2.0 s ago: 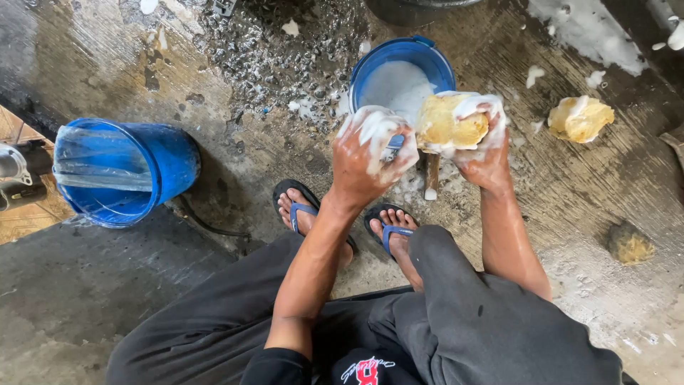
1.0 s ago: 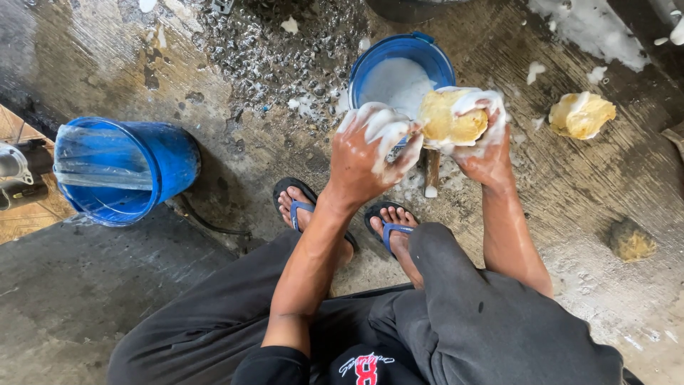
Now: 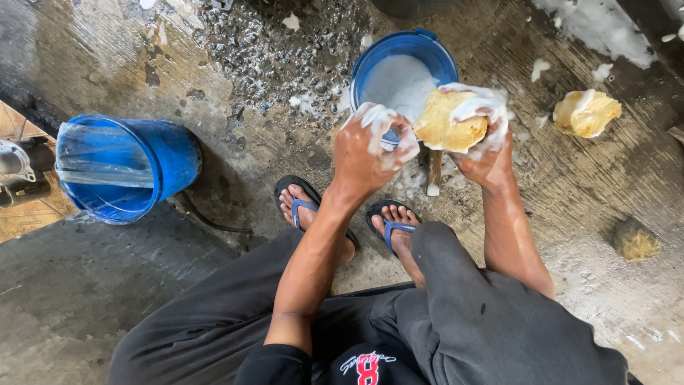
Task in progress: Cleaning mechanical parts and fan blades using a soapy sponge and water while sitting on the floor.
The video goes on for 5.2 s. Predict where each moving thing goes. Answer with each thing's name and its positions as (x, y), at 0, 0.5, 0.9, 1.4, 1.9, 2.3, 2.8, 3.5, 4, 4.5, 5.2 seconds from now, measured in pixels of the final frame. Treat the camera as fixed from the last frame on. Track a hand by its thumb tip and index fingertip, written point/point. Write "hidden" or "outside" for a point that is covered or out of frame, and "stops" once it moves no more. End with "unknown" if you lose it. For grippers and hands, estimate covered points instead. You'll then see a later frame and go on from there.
yellow soapy sponge: (450, 120) (455, 117) (452, 118) (451, 121) (450, 123) (449, 124) (451, 121) (477, 109) (480, 112) (477, 112) (462, 122)
left hand: (415, 133)/(402, 124) (421, 136)/(405, 121) (414, 133)/(401, 125) (409, 134)/(409, 127) (410, 130)/(409, 127) (410, 129)/(405, 126) (407, 135)/(395, 130) (420, 127)/(427, 104) (459, 151)/(464, 134) (445, 152)/(449, 136) (442, 149)/(437, 144)
right hand: (425, 136)/(460, 111) (430, 135)/(461, 115) (432, 136)/(461, 117) (434, 132)/(459, 114) (432, 134)/(462, 110) (420, 134)/(461, 106) (429, 132)/(459, 103) (479, 124)/(502, 81) (472, 116)/(480, 73) (492, 118)/(488, 79) (479, 139)/(481, 101)

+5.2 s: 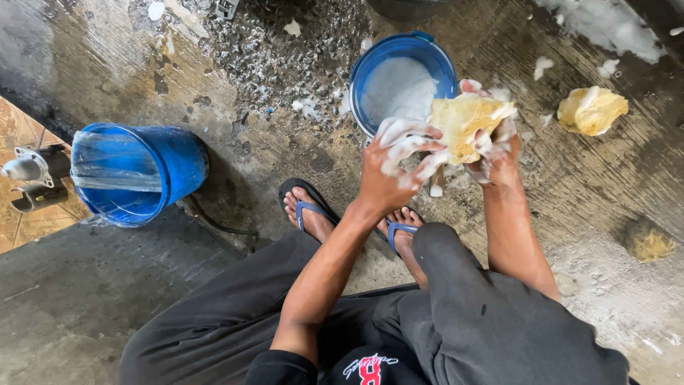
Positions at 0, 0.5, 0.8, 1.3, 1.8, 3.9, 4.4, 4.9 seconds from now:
yellow soapy sponge: (467, 126) (469, 124) (467, 123) (466, 123) (471, 119) (504, 103) (481, 114) (437, 125)
left hand: (446, 154)/(441, 149) (445, 152)/(440, 144) (440, 150)/(436, 144) (439, 152)/(433, 146) (438, 162)/(425, 147) (446, 158)/(441, 156) (436, 143)/(429, 115) (429, 131)/(414, 109)
right hand: (485, 143)/(487, 105) (481, 136)/(491, 100) (478, 135)/(491, 100) (471, 135)/(485, 95) (489, 140)/(489, 85) (537, 103)/(517, 73) (478, 131)/(497, 89) (433, 149)/(462, 115)

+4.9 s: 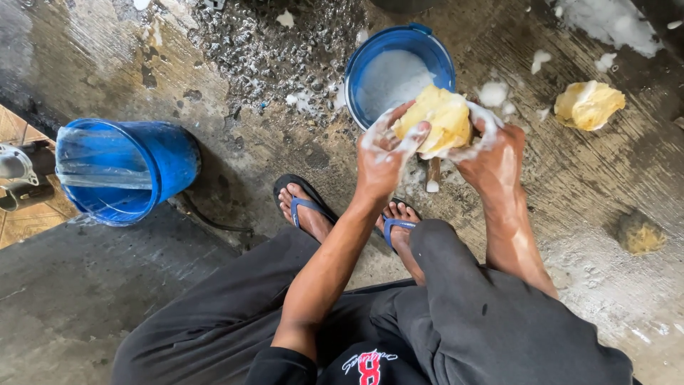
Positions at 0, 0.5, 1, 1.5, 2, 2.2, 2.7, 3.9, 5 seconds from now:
yellow soapy sponge: (435, 121) (438, 133) (427, 138) (423, 141) (430, 144) (425, 141) (427, 128) (452, 142) (441, 160)
left hand: (427, 127)/(412, 104) (440, 147)/(426, 102) (421, 143)/(413, 105) (421, 154)/(419, 109) (433, 163)/(433, 124) (431, 159)/(420, 114) (425, 159)/(404, 109) (428, 146)/(426, 113) (429, 145)/(418, 136)
right hand: (430, 144)/(460, 111) (433, 132)/(461, 108) (430, 147)/(445, 111) (466, 157)/(455, 117) (452, 127)/(456, 122) (449, 136)/(456, 125) (458, 137)/(459, 115) (458, 144)/(452, 116) (452, 160)/(441, 134)

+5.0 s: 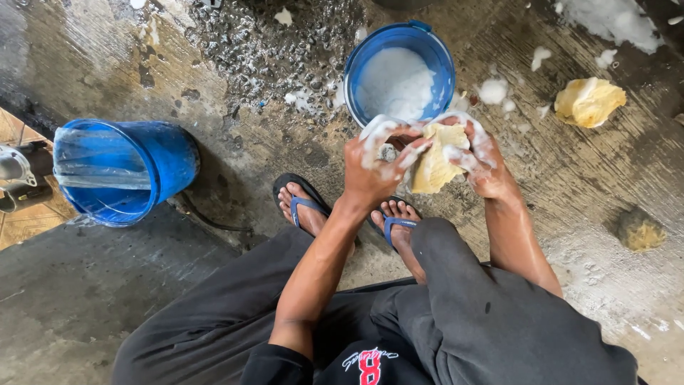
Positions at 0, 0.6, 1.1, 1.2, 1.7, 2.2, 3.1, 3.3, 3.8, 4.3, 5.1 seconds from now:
yellow soapy sponge: (440, 156) (441, 152) (443, 149) (443, 149) (439, 138) (453, 140) (447, 147) (445, 148) (448, 141) (491, 100) (462, 126)
left hand: (427, 140)/(416, 132) (420, 136)/(416, 131) (412, 134)/(410, 131) (413, 134)/(411, 130) (562, 185)/(552, 170) (433, 141)/(440, 135) (433, 141)/(427, 143) (430, 140)/(424, 144) (419, 143)/(415, 145) (429, 169)/(424, 152) (453, 167)/(442, 111)
right hand: (451, 156)/(439, 129) (453, 150)/(441, 123) (455, 145)/(446, 117) (456, 144)/(447, 116) (497, 148)/(498, 141) (471, 147)/(460, 110) (458, 149)/(445, 120) (455, 148)/(442, 118) (457, 141)/(449, 113) (471, 129)/(500, 113) (454, 159)/(479, 114)

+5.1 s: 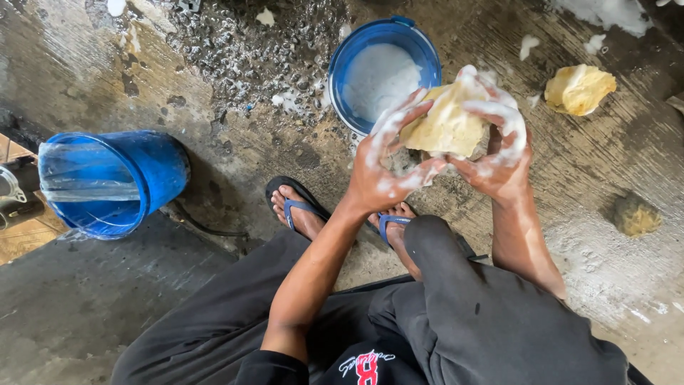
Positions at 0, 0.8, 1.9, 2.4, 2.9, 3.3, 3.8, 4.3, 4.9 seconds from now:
yellow soapy sponge: (449, 121) (450, 111) (444, 117) (475, 104) (490, 103) (481, 108) (467, 111) (462, 111) (462, 110)
left hand: (441, 164)/(427, 107) (426, 139)/(426, 133) (408, 137)/(408, 137) (432, 158)/(417, 161) (431, 153)/(426, 155) (435, 143)/(429, 128) (431, 138)/(429, 135) (422, 138)/(413, 141) (419, 140)/(411, 137)
right hand: (442, 155)/(466, 108) (433, 147)/(456, 105) (426, 143)/(450, 103) (455, 127)/(516, 82) (471, 136)/(549, 91) (466, 146)/(537, 98) (452, 146)/(513, 105) (445, 147)/(493, 111) (444, 141)/(502, 105)

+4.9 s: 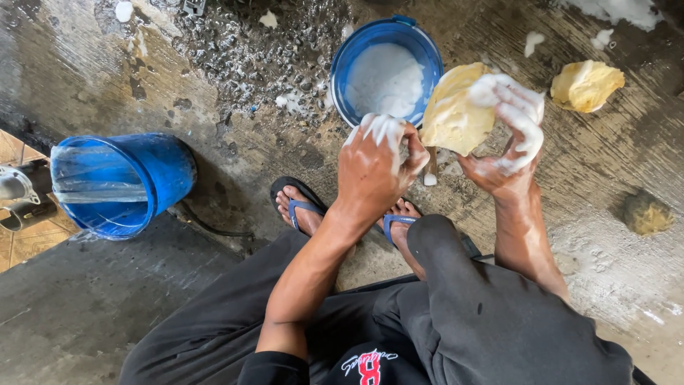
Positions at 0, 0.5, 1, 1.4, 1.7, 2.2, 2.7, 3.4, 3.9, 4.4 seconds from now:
yellow soapy sponge: (460, 109) (487, 97) (496, 103) (482, 114) (477, 122) (478, 125) (507, 117) (481, 135) (482, 133) (554, 110)
left hand: (417, 140)/(409, 137) (445, 157)/(436, 155) (428, 157)/(432, 153) (432, 133)/(430, 119) (456, 143)/(450, 132) (450, 147)/(446, 135) (458, 195)/(480, 177) (453, 128)/(453, 116) (445, 126)/(441, 122) (467, 197)/(462, 190)
right hand: (443, 141)/(499, 104) (476, 130)/(557, 85) (496, 144)/(585, 78) (492, 153)/(554, 87) (482, 159)/(545, 94) (484, 160)/(544, 92) (516, 148)/(590, 78) (487, 172)/(554, 99) (489, 170)/(558, 95) (546, 151)/(621, 78)

